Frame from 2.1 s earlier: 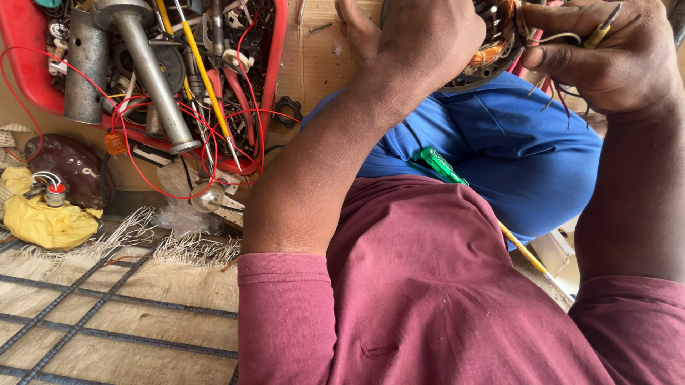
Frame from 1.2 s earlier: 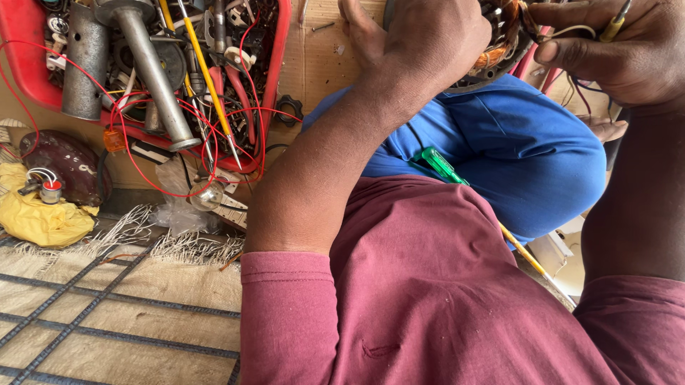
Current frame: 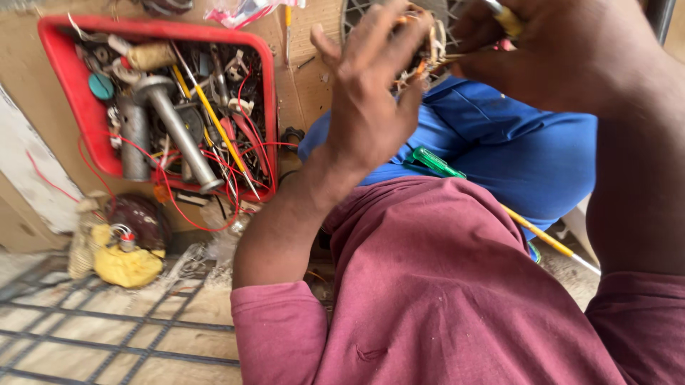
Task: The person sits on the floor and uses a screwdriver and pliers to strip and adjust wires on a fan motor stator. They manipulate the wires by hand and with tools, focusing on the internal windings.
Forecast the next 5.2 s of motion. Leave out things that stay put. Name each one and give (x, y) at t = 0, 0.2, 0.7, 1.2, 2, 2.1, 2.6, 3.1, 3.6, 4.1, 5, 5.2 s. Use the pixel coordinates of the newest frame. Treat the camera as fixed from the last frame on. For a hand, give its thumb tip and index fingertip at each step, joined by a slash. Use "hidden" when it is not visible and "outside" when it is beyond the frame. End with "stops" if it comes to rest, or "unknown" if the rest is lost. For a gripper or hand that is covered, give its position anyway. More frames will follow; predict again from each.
copper-wound fan motor stator with lead wires: (412, 48) (406, 42) (394, 51) (399, 54) (401, 62) (401, 63) (394, 59) (393, 57) (389, 59) (381, 61) stops
small green and yellow tester screwdriver: (510, 24) (509, 19) (502, 70) (440, 66) (441, 63) (442, 62) (442, 71) (441, 70) (444, 72) (440, 77) (448, 78) (452, 76)
left hand: (416, 72)/(423, 18) (430, 59)/(429, 33) (390, 48)/(383, 20) (402, 40)/(395, 22) (415, 40)/(410, 32) (410, 35)/(406, 25) (390, 14)/(390, 13) (378, 10)/(380, 5) (368, 15)/(372, 12) (346, 16)/(352, 16) (326, 11)/(332, 12) (327, 9)/(331, 10)
right hand: (453, 68)/(461, 40) (451, 55)/(467, 31) (478, 58)/(478, 52) (405, 59)/(415, 55) (411, 48)/(415, 55) (411, 49)/(415, 55) (414, 59)/(420, 53) (408, 56)/(418, 55) (412, 65)/(419, 67) (408, 74)/(417, 69) (419, 77)/(426, 67) (423, 72)/(429, 61)

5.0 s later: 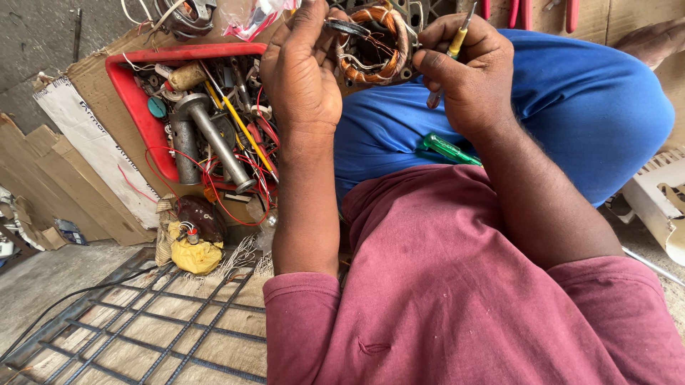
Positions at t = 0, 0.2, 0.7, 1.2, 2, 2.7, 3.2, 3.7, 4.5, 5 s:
copper-wound fan motor stator with lead wires: (374, 45) (374, 45) (373, 45) (378, 45) (380, 43) (372, 40) (383, 39) (391, 36) (401, 33) (395, 31)
small green and yellow tester screwdriver: (452, 51) (455, 49) (449, 32) (463, 19) (471, 26) (422, 24) (442, 7) outside outside (448, 1)
left hand: (310, 7)/(319, 6) (309, 5)/(317, 4) (311, 9)/(321, 7) (317, 12)/(326, 9) (315, 15)/(329, 14) (353, 0)/outside (364, 11)/outside (377, 14)/outside (402, 19)/outside (393, 7)/outside
right hand: (420, 55)/(425, 44) (423, 49)/(428, 37) (404, 32)/(399, 11) (421, 15)/(419, 14) (437, 16)/(439, 12) (377, 23)/(374, 9) (394, 13)/(394, 4) outside outside outside

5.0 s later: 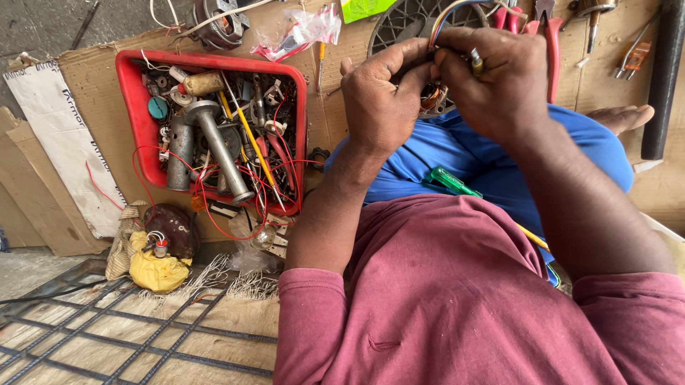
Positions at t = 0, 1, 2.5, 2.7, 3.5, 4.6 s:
small green and yellow tester screwdriver: (477, 66) (489, 53) (455, 75) (457, 73) (459, 79) (475, 121)
left hand: (431, 63)/(432, 47) (429, 67)/(427, 44) (398, 76)/(398, 57) (398, 82)/(397, 62) (383, 100)/(383, 86) (413, 127)/(428, 124)
right hand: (447, 54)/(442, 42) (443, 45)/(437, 32) (413, 77)/(407, 54) (413, 78)/(407, 57) (414, 98)/(412, 79) (432, 121)/(428, 113)

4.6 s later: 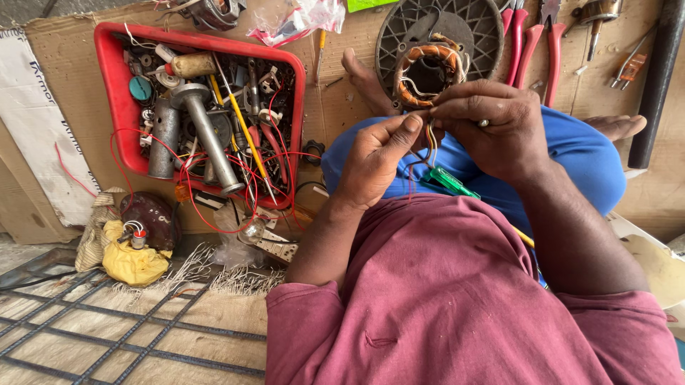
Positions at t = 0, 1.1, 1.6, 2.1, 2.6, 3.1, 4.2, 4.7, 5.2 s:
copper-wound fan motor stator with lead wires: (429, 76) (429, 76) (431, 77) (433, 77) (430, 78) (431, 80) (443, 82) (435, 77) (432, 77)
small green and yellow tester screwdriver: (484, 123) (488, 146) (479, 139) (482, 141) (475, 141) (468, 149) (480, 151) (490, 161) (480, 164)
left hand: (419, 125)/(433, 123) (444, 151)/(440, 131) (442, 150)/(442, 132) (441, 153)/(438, 130) (441, 151)/(440, 133) (441, 157)/(446, 141) (443, 165)/(444, 144) (429, 143)/(440, 132) (422, 141)/(436, 130)
right hand: (439, 121)/(437, 112) (454, 140)/(446, 134) (453, 139)/(447, 136) (452, 143)/(448, 134) (450, 144)/(447, 136) (455, 148)/(452, 141) (457, 158)/(455, 149) (489, 163)/(485, 130) (480, 172)/(481, 147)

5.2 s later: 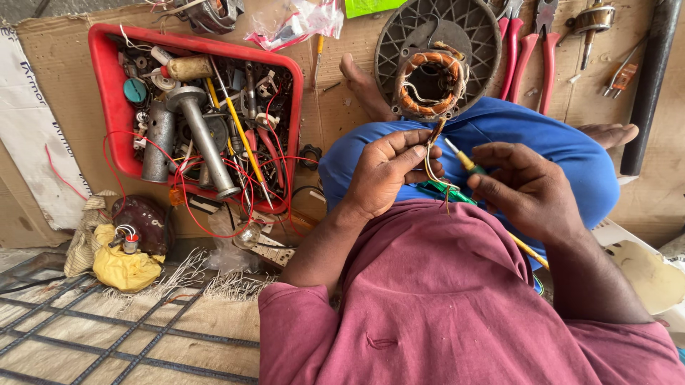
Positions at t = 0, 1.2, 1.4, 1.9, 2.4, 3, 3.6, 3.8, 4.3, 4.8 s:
copper-wound fan motor stator with lead wires: (429, 83) (425, 93) (425, 94) (429, 88) (424, 84) (422, 85) (413, 87) (412, 87) (414, 88) (420, 87)
small green and yellow tester screwdriver: (477, 171) (464, 150) stops
combination pliers with faded red handles: (541, 43) (541, 43) (541, 38) (556, 27) (671, 15) (525, 175) (533, 225) stops
left hand: (420, 148)/(433, 136) (443, 169)/(452, 146) (442, 162)/(453, 146) (440, 152)/(450, 141) (424, 149)/(436, 132) (430, 153)/(436, 133) (400, 145)/(408, 133) (395, 146)/(403, 134) (404, 153)/(408, 139) (414, 153)/(420, 138)
right hand: (477, 179)/(478, 154) (505, 73)/(521, 71) (498, 95)/(515, 80) (527, 68)/(532, 64) (567, 95)/(576, 81) (518, 236)/(510, 207) (547, 270)/(545, 260) (546, 265)/(545, 256) (545, 260)/(545, 252) (551, 261)/(546, 259)

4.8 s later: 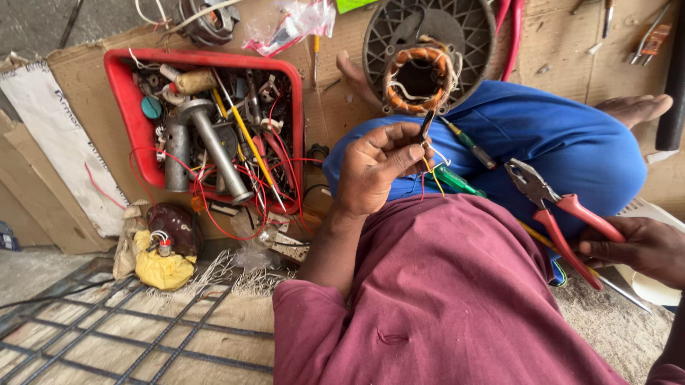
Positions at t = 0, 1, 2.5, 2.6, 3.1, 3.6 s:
copper-wound fan motor stator with lead wires: (417, 79) (422, 76) stops
combination pliers with faded red handles: (554, 209) (527, 174) (504, 190) (504, 191) (512, 189) (508, 185)
left hand: (416, 148)/(422, 132) (447, 153)/(443, 126) (446, 146)/(447, 127) (442, 146)/(447, 128) (442, 151)/(447, 128) (451, 155)/(444, 123)
right hand: (582, 246)/(577, 244) (540, 210)/(530, 187) (520, 234)/(515, 233) (518, 235)/(515, 233) (531, 236)/(502, 198) (528, 231)/(515, 227)

